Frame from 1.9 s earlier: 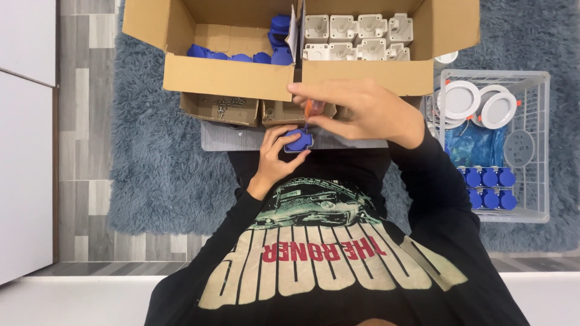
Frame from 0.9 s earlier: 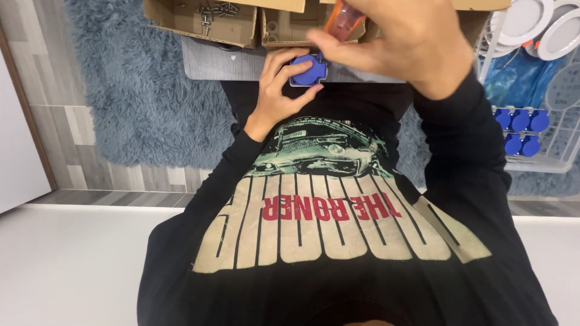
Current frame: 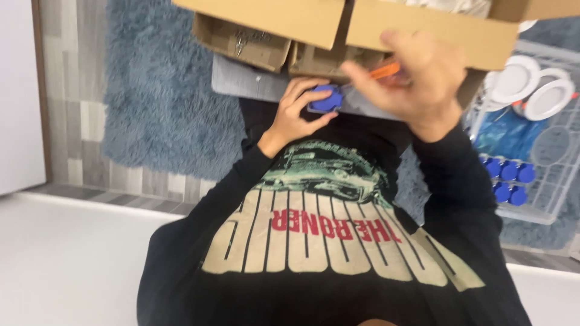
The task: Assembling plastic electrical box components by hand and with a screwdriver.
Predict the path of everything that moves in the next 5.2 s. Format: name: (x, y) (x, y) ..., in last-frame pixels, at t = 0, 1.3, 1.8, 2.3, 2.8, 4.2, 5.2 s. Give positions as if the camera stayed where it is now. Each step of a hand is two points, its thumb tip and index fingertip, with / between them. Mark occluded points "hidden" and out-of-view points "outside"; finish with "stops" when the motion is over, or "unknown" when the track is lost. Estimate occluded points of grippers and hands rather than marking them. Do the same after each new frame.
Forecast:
orange-handled screwdriver: (379, 72) (373, 80) (340, 38) (254, 36) (372, 37) (401, 105) (400, 58)
electrical box with blue socket cover: (325, 99) (325, 102) (326, 103) (314, 107) (314, 97) (314, 106) (314, 97)
small metal screw: hidden hidden hidden hidden (258, 32) (304, 99) (330, 85)
left hand: (334, 114)/(330, 94) (335, 115)/(330, 96) (334, 116)/(329, 97) (321, 121)/(313, 101) (326, 120)/(305, 94) (305, 102)/(297, 97) (325, 121)/(306, 87)
right hand: (349, 56)/(382, 32) (351, 82)/(370, 42) (360, 36)/(395, 5) (261, 46)/(264, 27) (403, 42)/(435, 29) (453, 108)/(474, 96) (404, 59)/(459, 26)

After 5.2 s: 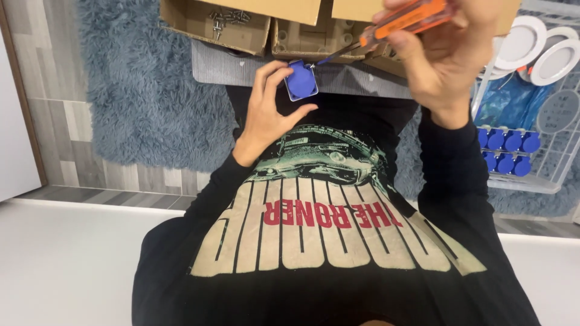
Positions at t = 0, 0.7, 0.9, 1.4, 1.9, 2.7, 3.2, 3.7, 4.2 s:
orange-handled screwdriver: (385, 30) (340, 43) (349, 43) (345, 51) (355, 51) (356, 54) (351, 59) (349, 62) (350, 55)
electrical box with blue socket cover: (301, 81) (303, 87) (303, 86) (304, 90) (309, 92) stops
left hand: (315, 106)/(291, 70) (311, 104)/(289, 77) (311, 105)/(291, 78) (311, 108)/(291, 79) (316, 107)/(298, 80) stops
right hand: (391, 32)/outside (328, 52)/outside (315, 49)/outside (343, 68)/(329, 9) (323, 51)/outside (316, 55)/(346, 7) (349, 77)/(335, 19) (330, 73)/(338, 15) (330, 65)/(331, 12)

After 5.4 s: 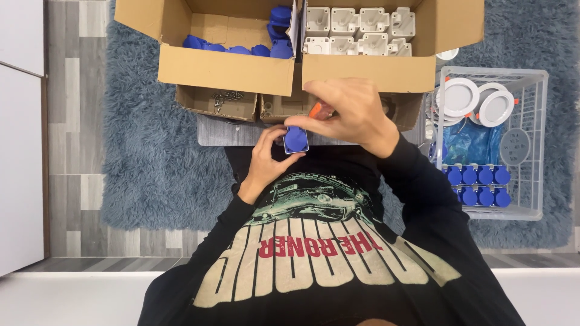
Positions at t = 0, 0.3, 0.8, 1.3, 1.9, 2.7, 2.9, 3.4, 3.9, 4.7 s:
orange-handled screwdriver: (318, 111) (316, 117) (320, 117) (280, 101) (245, 99) (303, 107) (306, 108) (314, 109) (345, 112) (358, 123)
small metal screw: hidden hidden hidden hidden hidden (228, 106) (231, 105) (236, 107) (262, 126) (300, 139)
left hand: (303, 152)/(285, 132) (302, 152)/(285, 131) (302, 151)/(284, 131) (301, 154)/(284, 131) (305, 152)/(281, 134) (229, 108)/(219, 93) (234, 106)/(235, 95) (236, 109)/(235, 108) (258, 130)/(253, 123) (307, 149)/(294, 119)
right hand: (289, 119)/(300, 85) (316, 125)/(293, 92) (316, 121)/(311, 91) (305, 101)/(311, 82) (256, 108)/(251, 93) (338, 112)/(353, 97) (343, 113)/(356, 99) (360, 112)/(372, 98) (382, 109)/(406, 84) (375, 119)/(398, 97)

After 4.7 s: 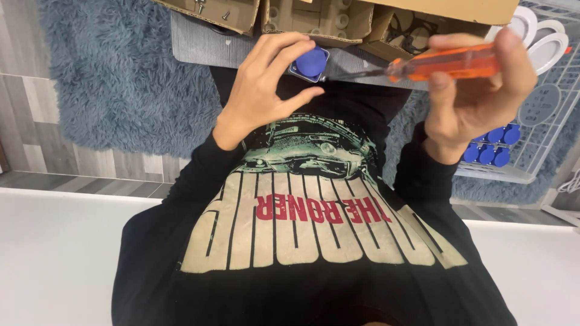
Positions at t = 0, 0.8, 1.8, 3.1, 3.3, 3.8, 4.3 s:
orange-handled screwdriver: (412, 69) (295, 77) (338, 104) (336, 105) (336, 106) (330, 101) (328, 93)
electrical box with blue socket cover: (309, 63) (314, 58) (311, 57) (311, 60) (314, 71) (308, 77) (319, 52)
left hand: (323, 90)/(315, 45) (312, 97)/(296, 55) (335, 114)/(357, 117) (328, 123)/(362, 124) (331, 132)/(363, 125) (339, 131)/(358, 119) (336, 119)/(352, 112)
right hand: (435, 66)/(500, 40) (349, 82)/(345, 46) (314, 85)/(315, 60) (310, 95)/(315, 74) (312, 92)/(315, 74) (314, 87)/(316, 73) (312, 95)/(313, 65)

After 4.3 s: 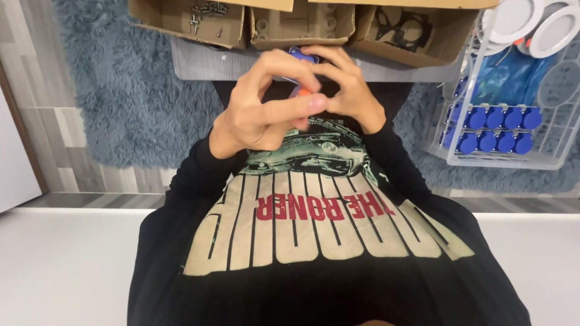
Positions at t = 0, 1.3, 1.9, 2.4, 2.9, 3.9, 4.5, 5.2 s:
orange-handled screwdriver: (303, 93) hidden hidden hidden hidden (103, 48) (133, 22) (107, 53)
electrical box with blue socket cover: (302, 57) (293, 82) (294, 86) (292, 81) (298, 70) (286, 80) (289, 78) (293, 78)
left hand: (317, 118)/(325, 109) (309, 124)/(329, 103) (309, 132)/(328, 112) (306, 125)/(325, 105) (303, 122)/(324, 106) (127, 47)/(38, 54) (152, 20)/(93, 10) (132, 50)/(32, 60)
right hand: (304, 99)/(300, 70) (305, 99)/(306, 81) (306, 98)/(305, 78) (303, 97)/(304, 79) (303, 99)/(305, 77) (306, 97)/(302, 72) stops

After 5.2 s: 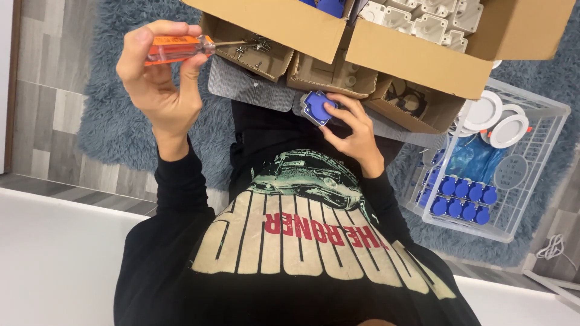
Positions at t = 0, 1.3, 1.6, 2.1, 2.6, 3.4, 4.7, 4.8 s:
orange-handled screwdriver: (195, 46) (179, 57) (175, 57) (164, 59) (232, 62) (251, 72) (338, 90) (338, 87)
electrical box with blue socket cover: (319, 108) hidden hidden (330, 111) (330, 111) (330, 111) (338, 112) (339, 112)
small metal screw: hidden (265, 46) (259, 45) (267, 47) (329, 75) (344, 95) (378, 91) (382, 90)
left hand: (205, 50)/(147, 35) (164, 65)/(71, 65) (160, 64)/(72, 63) (145, 63)/(46, 62) (207, 57)/(128, 35) (230, 69)/(148, 26) (338, 102)/(345, 76) (334, 100)/(340, 73)
right hand: (322, 128)/(324, 106) (262, 64)/(262, 37) (259, 53)/(253, 39) (272, 56)/(264, 44) (331, 80)/(326, 67) (340, 98)/(344, 88) (324, 132)/(347, 99) (310, 134)/(348, 104)

